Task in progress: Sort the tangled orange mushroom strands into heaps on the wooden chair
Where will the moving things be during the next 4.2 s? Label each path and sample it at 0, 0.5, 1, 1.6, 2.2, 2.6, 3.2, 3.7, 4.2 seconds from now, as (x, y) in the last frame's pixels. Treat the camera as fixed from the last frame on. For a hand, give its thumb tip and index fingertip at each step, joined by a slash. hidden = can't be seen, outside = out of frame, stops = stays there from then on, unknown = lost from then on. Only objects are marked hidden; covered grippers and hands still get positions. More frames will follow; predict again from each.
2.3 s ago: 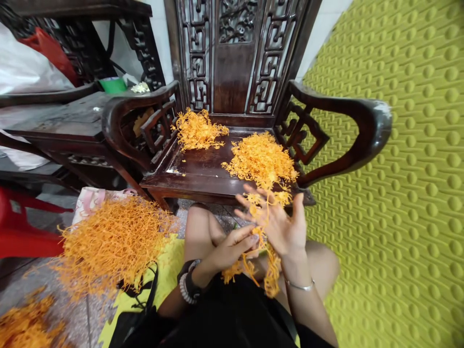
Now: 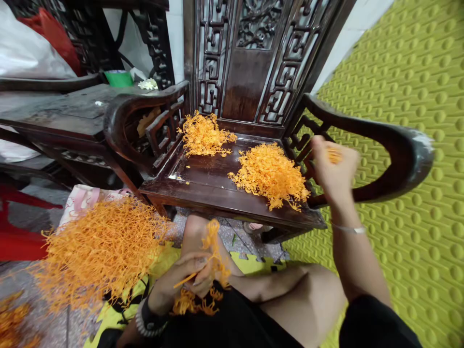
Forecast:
tangled orange strand bunch: (207, 274) (197, 252) (203, 228) (205, 222) (206, 225) (208, 219) (202, 221) (197, 223) (207, 253)
dense heap of orange mushroom tips: (270, 174) (265, 170) (270, 155) (272, 151) stops
left hand: (202, 261)/(191, 282) (186, 239)/(175, 261) (188, 223)/(179, 244) (190, 220)/(182, 237) (185, 226)/(180, 244) (195, 220)/(206, 217) unknown
right hand: (315, 140)/(323, 162) (270, 174)/(285, 155) (252, 159)/(261, 146) (217, 173)/(222, 162) (222, 165)/(221, 155) (228, 165)/(230, 153) (230, 135)/(231, 138) (237, 147)/(234, 147) (259, 176)/(250, 168)

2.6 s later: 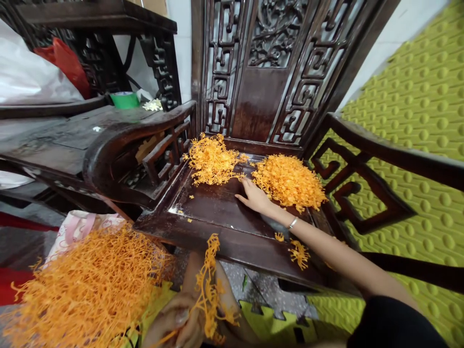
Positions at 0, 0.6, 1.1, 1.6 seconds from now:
tangled orange strand bunch: (209, 293) (200, 299) (193, 304) outside
right hand: (236, 194)/(238, 179) (238, 159)/(239, 161) (246, 173)/(243, 172) (277, 221)/(264, 207)

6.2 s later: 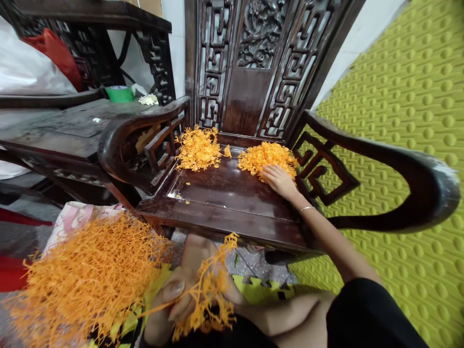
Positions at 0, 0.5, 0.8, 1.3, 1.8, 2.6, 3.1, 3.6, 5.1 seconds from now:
tangled orange strand bunch: hidden (210, 286) (203, 281) (230, 294) (249, 283) (282, 302) outside (233, 317) (233, 261)
right hand: (265, 177)/(260, 172) (268, 186)/(265, 174) (269, 177)/(271, 164) (274, 283)/(234, 249) (278, 258)/(254, 238) (293, 252)/(290, 245) outside unknown

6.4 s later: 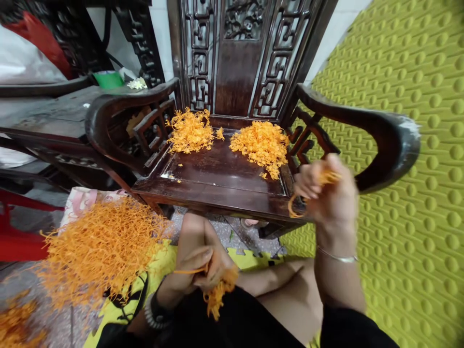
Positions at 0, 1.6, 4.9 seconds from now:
tangled orange strand bunch: (216, 282) (231, 247) (224, 213)
left hand: (211, 251)/(206, 274) (225, 225)/(215, 255) (199, 205)/(206, 206)
right hand: (325, 149)/(314, 179) (260, 158)/(266, 166) (242, 215)/(247, 223)

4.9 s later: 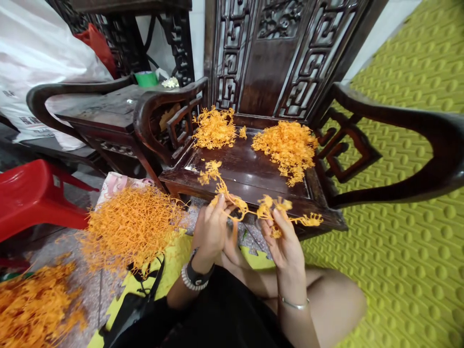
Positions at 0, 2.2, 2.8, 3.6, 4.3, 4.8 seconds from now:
tangled orange strand bunch: (250, 206) (316, 274) (281, 264) (257, 216) (294, 223) (314, 270)
left hand: (226, 196)/(233, 198) (267, 146)/(264, 167) (229, 181)/(217, 207) (261, 162)/(253, 187) (315, 162)/(290, 177) (296, 130)/(287, 145)

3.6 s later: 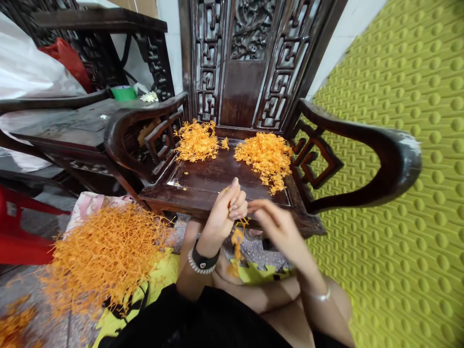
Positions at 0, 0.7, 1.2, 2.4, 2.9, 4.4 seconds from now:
tangled orange strand bunch: (236, 235) (272, 238) (293, 287) (287, 238) (266, 247) (372, 331)
left hand: (237, 178)/(231, 204) (286, 175)/(265, 192) (268, 144)/(261, 158) (277, 249)/(264, 228) (254, 236)/(258, 235) (253, 147)/(251, 162)
right hand: (257, 209)/(248, 203) (280, 234)/(276, 260) (331, 275)/(315, 305) (340, 235)/(343, 218) (262, 241)/(259, 237) outside

